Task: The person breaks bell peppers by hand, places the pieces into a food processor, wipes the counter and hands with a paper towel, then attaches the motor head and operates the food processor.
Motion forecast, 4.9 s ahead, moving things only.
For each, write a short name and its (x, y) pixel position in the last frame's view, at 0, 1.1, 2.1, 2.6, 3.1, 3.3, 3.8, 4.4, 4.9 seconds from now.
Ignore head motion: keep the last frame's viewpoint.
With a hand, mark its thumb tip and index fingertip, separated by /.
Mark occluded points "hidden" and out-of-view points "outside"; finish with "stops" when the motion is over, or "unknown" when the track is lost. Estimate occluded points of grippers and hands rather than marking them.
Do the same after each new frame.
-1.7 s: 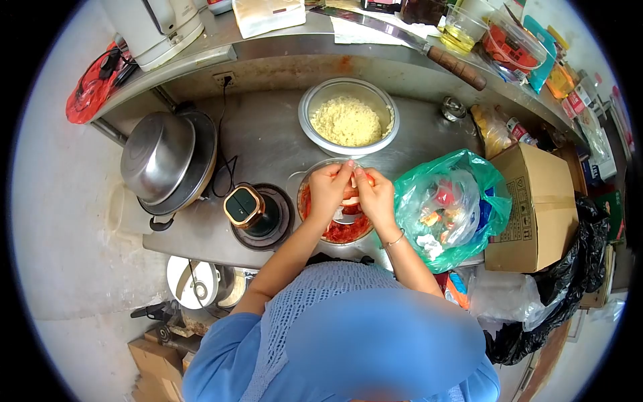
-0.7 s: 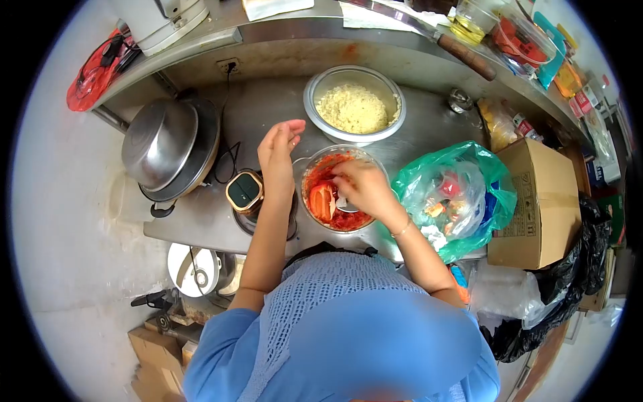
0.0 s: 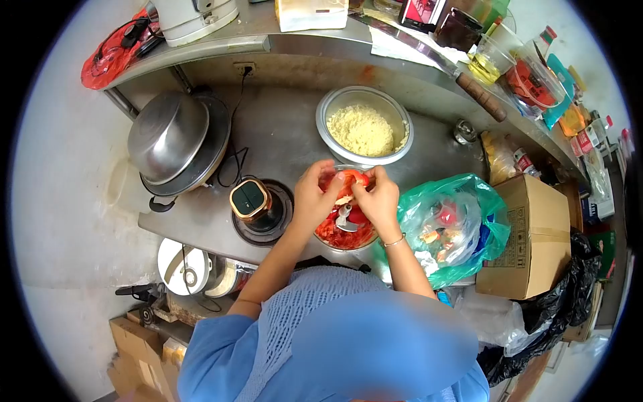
broken red bell pepper piece: (349, 182) (356, 192) (351, 201) stops
red bell pepper with green stem: (447, 215) (447, 215) (447, 215) (447, 215) (447, 215) (447, 215) (449, 215) (453, 220) (462, 217)
clear plastic bag: (448, 227) (448, 227) (448, 227) (448, 227) (448, 227) (448, 227) (448, 227) (451, 228) (472, 231)
left hand: (338, 173)/(332, 165) (361, 170)/(356, 179) (353, 179)/(354, 186) (348, 175)/(345, 183) (337, 175)/(332, 173) (335, 176)/(331, 174) (440, 261)/(442, 256) (462, 208)/(455, 195) (461, 218)/(457, 195)
right hand: (356, 184)/(366, 178) (366, 176)/(357, 186) (361, 184)/(354, 197) (369, 179)/(359, 186) (372, 208)/(366, 216) (405, 230)/(401, 231) (447, 218)/(455, 205) (443, 234)/(449, 208) (494, 229)/(479, 207)

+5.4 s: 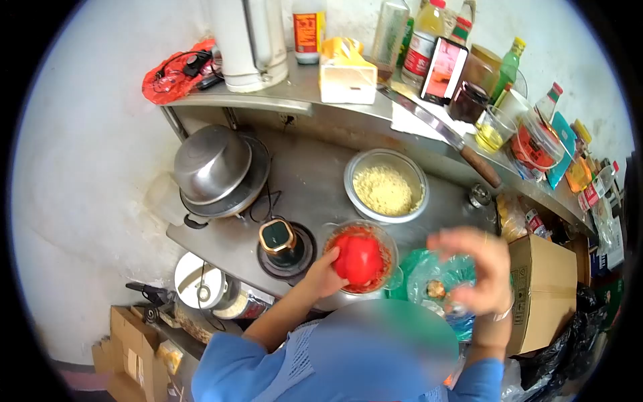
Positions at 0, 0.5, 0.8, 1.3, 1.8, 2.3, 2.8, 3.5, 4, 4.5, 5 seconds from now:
red bell pepper with green stem: (358, 257) (251, 263) (249, 257) (259, 263) (311, 274) (364, 282) (413, 287) (419, 273) (418, 271) (417, 269) (404, 262)
white paper towel: hidden hidden (340, 62) (348, 9) (310, 229) (386, 273) (430, 261) (437, 256) (418, 257) (433, 260) (414, 249)
left hand: (336, 246)/(360, 237) (229, 256)/(259, 242) (228, 252)/(256, 236) (235, 258)/(262, 242) (298, 231)/(322, 221) (372, 249)/(389, 242) (402, 263)/(415, 262) (410, 266)/(420, 256) (400, 254)/(417, 250) (407, 266)/(414, 253) (380, 247)/(404, 236)
right hand: (444, 288)/(442, 234) (337, 50)/(352, 52) (329, 56)/(353, 59) outside (310, 285)/(311, 269) (379, 297)/(391, 261) (440, 254)/(427, 251) (445, 253)/(445, 247) (404, 275)/(432, 244) (440, 252)/(438, 245) (419, 253)/(421, 238)

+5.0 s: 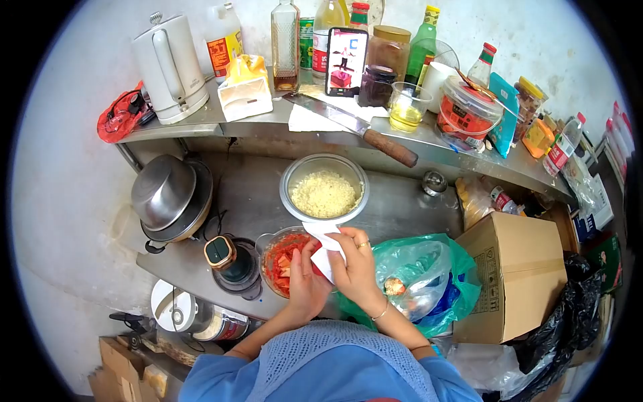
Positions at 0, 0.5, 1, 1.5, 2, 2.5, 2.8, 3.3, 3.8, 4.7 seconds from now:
red bell pepper with green stem: (316, 261) (325, 257) (343, 274) (330, 240) (322, 256) (324, 249) (328, 251) (310, 268) (296, 275) (304, 288)
white paper towel: (325, 247) (392, 232) (363, 258) (402, 238) (336, 246) (380, 276) (378, 299) (316, 301) (318, 308) (321, 320)
left hand: (292, 249)/(322, 235) (296, 245)/(337, 243) (316, 257)/(350, 260) (297, 232)/(338, 228) (300, 243)/(337, 240) (301, 247)/(317, 227) (339, 277)/(317, 230) (307, 290)/(306, 241) (294, 296)/(295, 244) (300, 307)/(303, 261)
right hand: (332, 251)/(333, 235) (402, 228)/(391, 214) (369, 248)/(357, 248) (426, 239)/(402, 200) (341, 256)/(338, 235) (390, 256)/(383, 250) (372, 264)/(370, 256) (309, 282)/(323, 239) (300, 290)/(310, 247) (299, 306)/(309, 264)

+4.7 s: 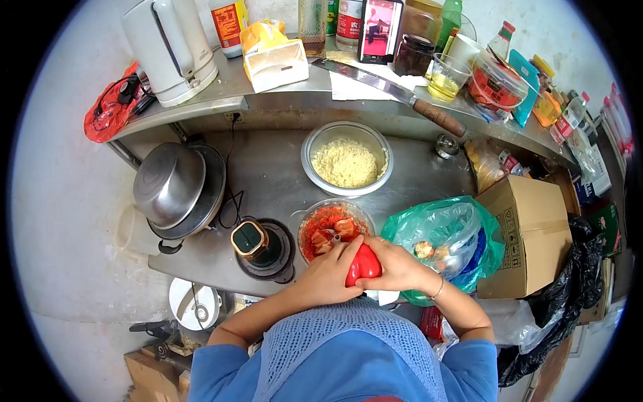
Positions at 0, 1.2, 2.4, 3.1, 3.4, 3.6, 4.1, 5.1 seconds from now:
red bell pepper with green stem: (363, 264) (395, 235) (367, 285) (364, 277) (375, 279) (367, 276) (360, 271) (364, 278)
white paper towel: (385, 294) (405, 275) (398, 288) (384, 294) (396, 292) (390, 289) (387, 279) (389, 290)
left hand: (360, 285)/(358, 237) (316, 217)/(321, 197) (374, 239)/(374, 230) (304, 191)/(310, 189) (314, 205)/(318, 200) (341, 217)/(344, 208) (354, 239)/(355, 230) (302, 210)/(307, 206)
right hand: (361, 284)/(363, 239) (408, 247)/(406, 208) (361, 252)/(347, 254) (368, 240)/(354, 242) (375, 238)/(358, 250) (362, 232)/(343, 242) (354, 242)/(343, 243) (366, 250)/(354, 246)

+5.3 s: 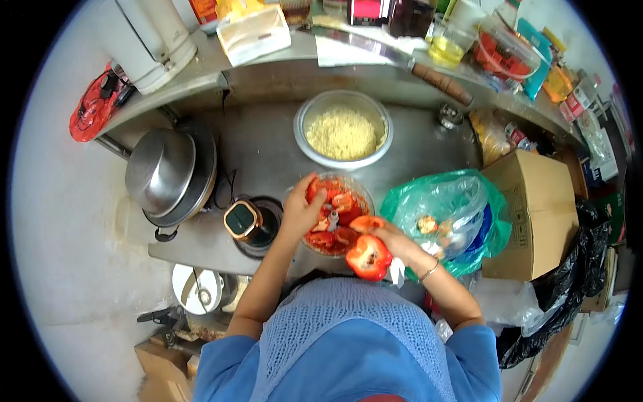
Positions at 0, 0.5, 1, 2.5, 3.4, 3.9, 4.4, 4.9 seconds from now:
red bell pepper with green stem: (369, 257) (362, 241) (357, 227) (339, 215) (335, 216) (337, 231) (331, 240) (330, 246)
white paper towel: (397, 270) (384, 265) (373, 256) (352, 257) (357, 258) (365, 263) (369, 275) (365, 276)
left hand: (318, 189)/(312, 174) (321, 200)/(316, 183) (339, 214)/(347, 199) (333, 207)/(337, 191) (333, 204)/(338, 192) (339, 224)/(337, 205) (328, 247)/(331, 216) (323, 258)/(334, 217)
right hand: (368, 228)/(356, 224) (366, 210)/(357, 211) (372, 193)/(355, 197) (346, 224)/(344, 216) (344, 224)/(352, 225) (345, 224)/(344, 205) (336, 250)/(336, 217) (340, 255)/(338, 216)

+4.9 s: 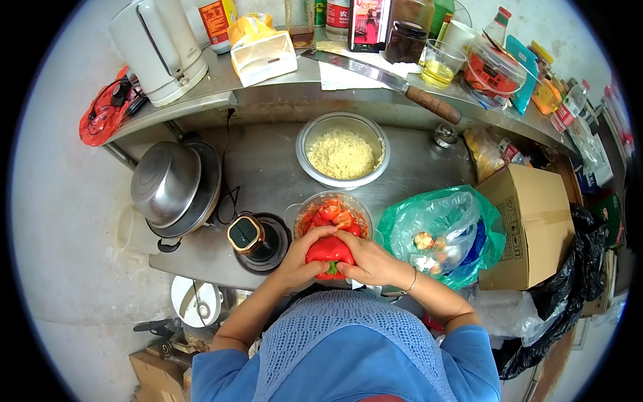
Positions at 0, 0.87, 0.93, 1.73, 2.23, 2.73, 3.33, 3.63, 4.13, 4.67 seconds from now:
red bell pepper with green stem: (331, 257) (332, 244) (334, 243) (343, 248) (351, 245) (405, 219) (365, 225) (358, 223) (362, 223) (359, 229)
white paper towel: (364, 285) (368, 271) (370, 269) (385, 269) (389, 265) (408, 262) (376, 266) (368, 267) (361, 268) (371, 272)
left hand: (324, 268)/(334, 231) (322, 253)/(339, 219) (324, 252)/(341, 218) (326, 254)/(351, 220) (322, 248)/(350, 229) (311, 237)/(316, 199) (355, 236)/(350, 223) (352, 227)/(345, 218) (329, 213)/(337, 216) (360, 236)/(358, 222)
right hand: (340, 266)/(338, 229) (344, 251)/(340, 223) (346, 251)/(341, 224) (355, 254)/(343, 228) (362, 248)/(343, 236) (418, 220)/(395, 216) (369, 230)/(365, 210) (363, 231)/(362, 210) (368, 224)/(358, 212) (360, 242)/(367, 216)

